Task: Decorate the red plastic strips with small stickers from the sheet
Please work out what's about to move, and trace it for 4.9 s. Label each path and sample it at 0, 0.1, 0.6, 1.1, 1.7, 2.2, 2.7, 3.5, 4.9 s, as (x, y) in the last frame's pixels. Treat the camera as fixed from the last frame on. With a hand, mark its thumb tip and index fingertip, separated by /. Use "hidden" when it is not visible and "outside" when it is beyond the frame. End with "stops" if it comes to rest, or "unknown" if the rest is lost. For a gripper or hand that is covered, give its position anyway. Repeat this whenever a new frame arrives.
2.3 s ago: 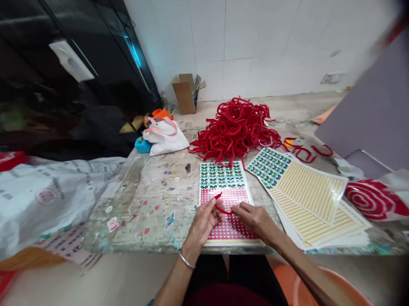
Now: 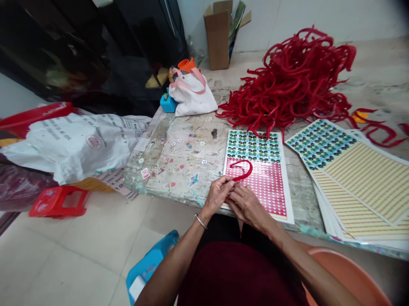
red curved plastic strip: (250, 167) (250, 167) (249, 166) (250, 166) (249, 165) (249, 166) (246, 160) (266, 134) (263, 164)
small yellow-handled tool: hidden hidden hidden hidden hidden (250, 195) (260, 186) (282, 167) (269, 189)
red dotted sticker strip: hidden hidden hidden hidden hidden (238, 204) (248, 191) (269, 165) (274, 161)
left hand: (236, 183)/(237, 184) (236, 183)/(236, 183) (233, 182)/(236, 182) (234, 182)/(236, 182) (234, 182)/(235, 182) (234, 182)/(235, 182) (235, 175)/(239, 175) (251, 162)/(255, 164) (258, 178)/(261, 178)
right hand: (230, 200)/(228, 201) (229, 201)/(226, 199) (230, 200)/(231, 202) (230, 201)/(231, 203) (230, 201)/(231, 203) (251, 190)/(252, 191) unknown

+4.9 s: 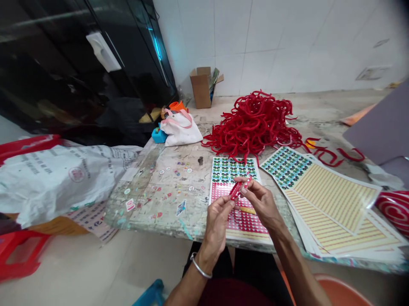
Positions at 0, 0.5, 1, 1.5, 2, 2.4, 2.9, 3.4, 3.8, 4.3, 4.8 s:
red dotted sticker strip: (245, 184) (246, 186) (248, 185) (249, 184) (250, 183) (251, 183) (252, 186) (253, 185) (253, 184) (263, 188) (261, 190)
left hand: (235, 201)/(238, 200) (237, 203)/(239, 203) (237, 203)/(239, 203) (239, 204)/(241, 205) (239, 204)/(241, 204) (240, 204)/(240, 203) (241, 205)/(240, 204) (241, 204)/(241, 204) (240, 203)/(241, 205) (238, 201)/(240, 207) (238, 203)/(240, 208)
right hand: (243, 189)/(243, 192) (244, 191)/(246, 194) (243, 191)/(245, 194) (243, 191)/(247, 195) (243, 192)/(247, 195) (245, 191)/(247, 194) (245, 193)/(247, 196) (245, 196)/(248, 198) stops

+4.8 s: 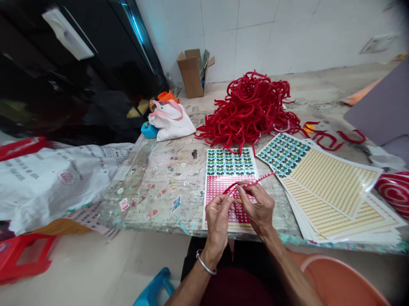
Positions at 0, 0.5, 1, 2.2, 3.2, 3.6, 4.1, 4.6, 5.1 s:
red curved plastic strip: (235, 184) (236, 183) (239, 187) (244, 192) (243, 194) (240, 194) (239, 191) (241, 195) (241, 195)
red dotted sticker strip: (256, 182) (251, 176) (251, 177) (255, 183) (253, 188) (257, 183) (260, 208) (254, 187) (252, 184)
left hand: (231, 197)/(234, 202) (232, 199)/(236, 202) (232, 199)/(240, 204) (242, 211)/(248, 218) (240, 212)/(243, 225) (237, 213)/(241, 221) (241, 212)/(244, 221) (240, 214)/(243, 225) (231, 201)/(247, 209)
right hand: (240, 191)/(239, 191) (241, 189)/(242, 180) (243, 189)/(245, 182) (250, 195)/(249, 192) (252, 194)/(252, 197) (246, 194)/(246, 196) (251, 200)/(249, 197) (247, 192)/(247, 194) (246, 190)/(247, 192)

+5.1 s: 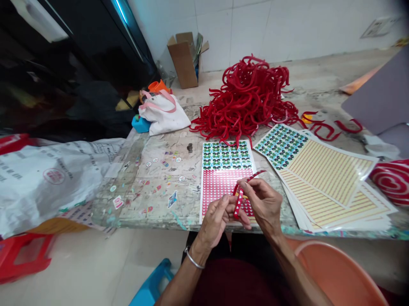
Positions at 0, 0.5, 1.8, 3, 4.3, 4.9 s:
red curved plastic strip: (238, 190) (238, 188) (240, 195) (239, 191) (240, 197) (243, 199)
red dotted sticker strip: (249, 178) (250, 177) (255, 181) (258, 180) (250, 185) (251, 189)
left hand: (228, 197)/(244, 204) (227, 195)/(244, 203) (234, 202)/(245, 210) (236, 205)/(241, 207) (240, 206)/(244, 208) (243, 209)/(246, 206)
right hand: (243, 185)/(244, 186) (243, 182)/(244, 184) (248, 188)/(247, 188) (247, 189)/(247, 187) (243, 194)/(239, 191) (248, 193)/(243, 193)

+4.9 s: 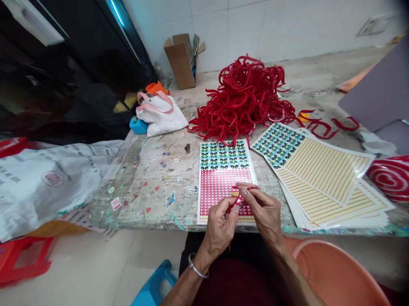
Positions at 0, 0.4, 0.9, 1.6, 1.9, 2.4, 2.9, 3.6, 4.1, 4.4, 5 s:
red curved plastic strip: (238, 198) (236, 198) (234, 202) (232, 195) (232, 195) (237, 192) (234, 193) (233, 233) (231, 262) (228, 229) (221, 196)
red dotted sticker strip: (247, 188) (239, 198) (244, 188) (244, 185) (246, 186) (252, 186) (247, 190) (245, 220) (234, 259) (228, 232) (222, 200)
left hand: (239, 208)/(242, 205) (242, 210)/(246, 207) (231, 200)/(242, 208) (224, 192)/(238, 201) (222, 194)/(239, 199) (222, 202)/(238, 211) (223, 214)/(233, 218) (230, 228)/(246, 233) (237, 251)/(247, 249) (232, 233)/(238, 234) (227, 221)/(234, 226)
right hand: (243, 192)/(238, 192) (244, 199)/(239, 195) (240, 194)/(235, 190) (242, 193)/(237, 196) (242, 193)/(237, 194) (249, 191)/(243, 193) (247, 192)/(242, 191) (244, 214)/(237, 211) (238, 231)/(230, 228) (233, 225)/(225, 216) (228, 205)/(231, 182)

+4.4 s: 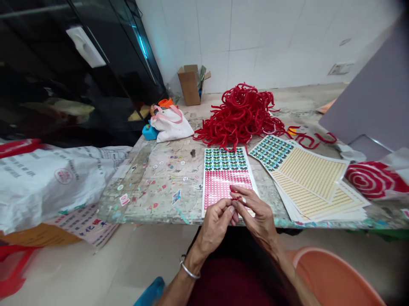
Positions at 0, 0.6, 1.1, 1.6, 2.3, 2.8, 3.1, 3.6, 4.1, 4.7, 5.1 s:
red curved plastic strip: (234, 196) (227, 182) (227, 183) (220, 182) (177, 172) (170, 179) stops
red curved plastic strip: hidden hidden hidden hidden (231, 147) (231, 145) (229, 142) (216, 163) (226, 156) (205, 165) (211, 178)
small yellow-handled tool: (238, 191) (238, 191) (238, 191) (238, 191) (238, 191) (238, 191) (238, 191) (238, 191) (237, 191) (235, 191) (229, 198)
red dotted sticker strip: (235, 198) (229, 185) (227, 185) (223, 188) (177, 171) (174, 177) stops
left hand: (236, 207)/(241, 211) (232, 201)/(237, 207) (230, 195)/(237, 194) (224, 194)/(228, 198) (179, 173)/(179, 171) (205, 182)/(209, 181) (214, 162)/(216, 162) (215, 165)/(217, 169) (213, 175)/(218, 177) (203, 181)/(205, 182) (205, 193)/(207, 194)
right hand: (237, 205)/(230, 196) (232, 191)/(234, 174) (229, 189)/(229, 174) (223, 180)/(223, 176) (242, 159)/(241, 161) (236, 148)/(236, 153) (229, 150)/(229, 154) (225, 171)/(225, 176) (239, 174)/(238, 181) (238, 188)/(235, 186) (230, 197)/(229, 198)

